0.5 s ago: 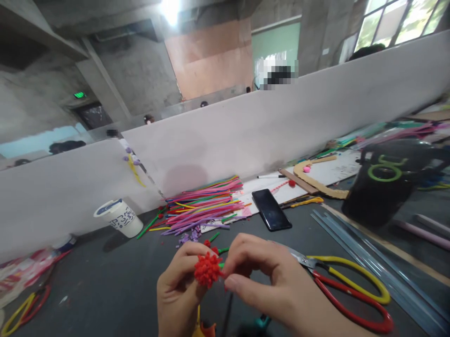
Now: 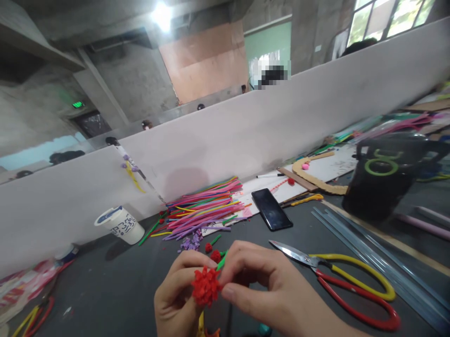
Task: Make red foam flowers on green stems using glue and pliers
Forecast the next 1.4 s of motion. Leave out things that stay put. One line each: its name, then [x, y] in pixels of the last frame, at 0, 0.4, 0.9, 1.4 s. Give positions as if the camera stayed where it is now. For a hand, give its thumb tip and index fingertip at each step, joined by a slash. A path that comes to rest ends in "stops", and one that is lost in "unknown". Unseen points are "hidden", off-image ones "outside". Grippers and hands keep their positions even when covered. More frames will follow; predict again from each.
left hand: [213, 283]/[214, 282] [211, 295]/[216, 291] [211, 288]/[212, 290] [215, 292]/[215, 290]

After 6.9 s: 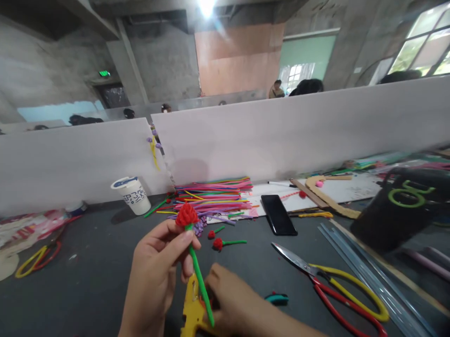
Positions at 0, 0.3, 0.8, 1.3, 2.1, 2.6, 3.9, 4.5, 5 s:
red foam flower on long green stem: [188, 219] [193, 217] [209, 217] [213, 220] [212, 219] [228, 226] [239, 237] [227, 244] [230, 247]
yellow hot glue gun: [194, 312] [205, 314] stops
left hand: [198, 230]/[191, 239] [200, 225]/[196, 234] [218, 226]/[219, 225] [226, 232]/[221, 230] [225, 231]/[215, 228] [241, 242]/[238, 239] [242, 252]/[242, 254] [227, 246]/[232, 251] [227, 248]/[231, 250]
right hand: [199, 298]/[201, 282] [220, 277]/[216, 264] [225, 236]/[221, 239] [237, 251]/[241, 250] [234, 259]/[248, 267] [238, 254]/[237, 238] [252, 242]/[248, 249] [246, 250]/[253, 256] [246, 252]/[247, 257]

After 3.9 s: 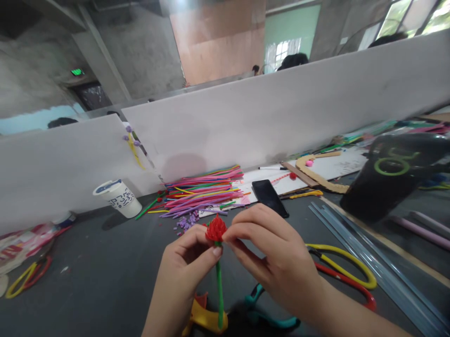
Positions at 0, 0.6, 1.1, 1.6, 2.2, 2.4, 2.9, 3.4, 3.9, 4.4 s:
red foam flower on long green stem: [217, 231] [205, 240] [207, 244] [207, 249] [208, 254] [208, 255] [210, 221] [208, 225] [191, 259] [178, 263]
left hand: [223, 246]/[222, 249] [206, 242]/[211, 247] [207, 244]/[209, 246] [205, 247]/[209, 249] [208, 249]/[211, 251] [208, 249]/[209, 251] [212, 235]/[212, 227] [198, 243]/[200, 271] [196, 279]/[200, 268] [180, 274]/[192, 286]
right hand: [228, 235]/[223, 244] [221, 246]/[230, 251] [219, 248]/[223, 253] [218, 251]/[223, 257] [221, 257]/[223, 263] [225, 247]/[226, 255] [215, 245]/[220, 248] [205, 257]/[215, 257] [194, 285]/[198, 290] [191, 277]/[187, 279]

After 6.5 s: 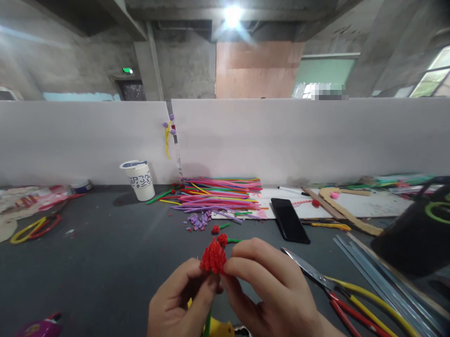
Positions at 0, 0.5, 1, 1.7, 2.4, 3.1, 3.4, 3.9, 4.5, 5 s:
red foam flower on long green stem: [214, 258] [216, 257] [214, 256] [216, 250] [209, 246] [205, 253] [205, 256] [204, 257] [204, 264] [207, 296]
right hand: [230, 270]/[222, 278] [233, 267]/[223, 280] [231, 269]/[222, 280] [227, 260]/[219, 270] [228, 260]/[228, 265] [217, 279]/[217, 286] [217, 278]/[219, 286] [218, 276]/[220, 285] [216, 278]/[216, 287] [230, 286]/[228, 294]

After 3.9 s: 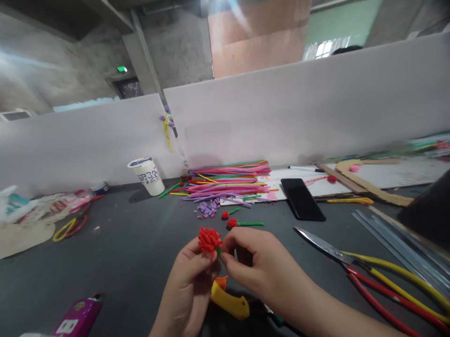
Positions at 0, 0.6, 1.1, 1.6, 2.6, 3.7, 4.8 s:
red foam flower on long green stem: [210, 242] [210, 247] [211, 276] [216, 275] [223, 285] [207, 256] [220, 242]
left hand: [221, 251]/[218, 241] [219, 254]/[215, 244] [222, 266]/[218, 271] [225, 269]/[222, 270] [226, 283]/[231, 277] [218, 267]/[218, 260] [231, 259]/[228, 262]
right hand: [226, 257]/[227, 265] [224, 259]/[223, 267] [233, 265]/[231, 272] [231, 270]/[231, 275] [228, 265]/[234, 269] [232, 254]/[226, 248] [236, 269]/[230, 276]

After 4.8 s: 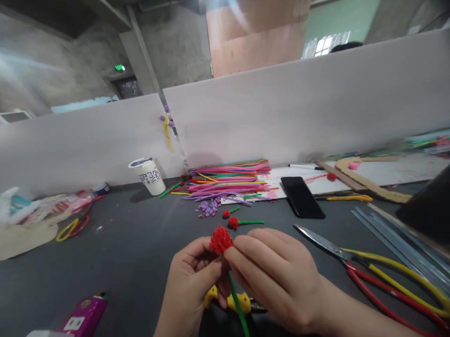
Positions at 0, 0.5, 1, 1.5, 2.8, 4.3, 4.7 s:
red foam flower on long green stem: [221, 241] [213, 243] [215, 260] [223, 264] [226, 264] [210, 253] [212, 255]
left hand: [233, 257]/[230, 260] [224, 249]/[221, 252] [219, 258]/[224, 252] [223, 260]/[232, 256] [228, 265]/[238, 258] [215, 254]/[218, 255] [215, 256]/[219, 258]
right hand: [239, 267]/[232, 274] [234, 254]/[235, 259] [234, 251]/[233, 255] [229, 251]/[236, 260] [230, 248]/[238, 255] [227, 262]/[226, 261] [226, 259]/[225, 261]

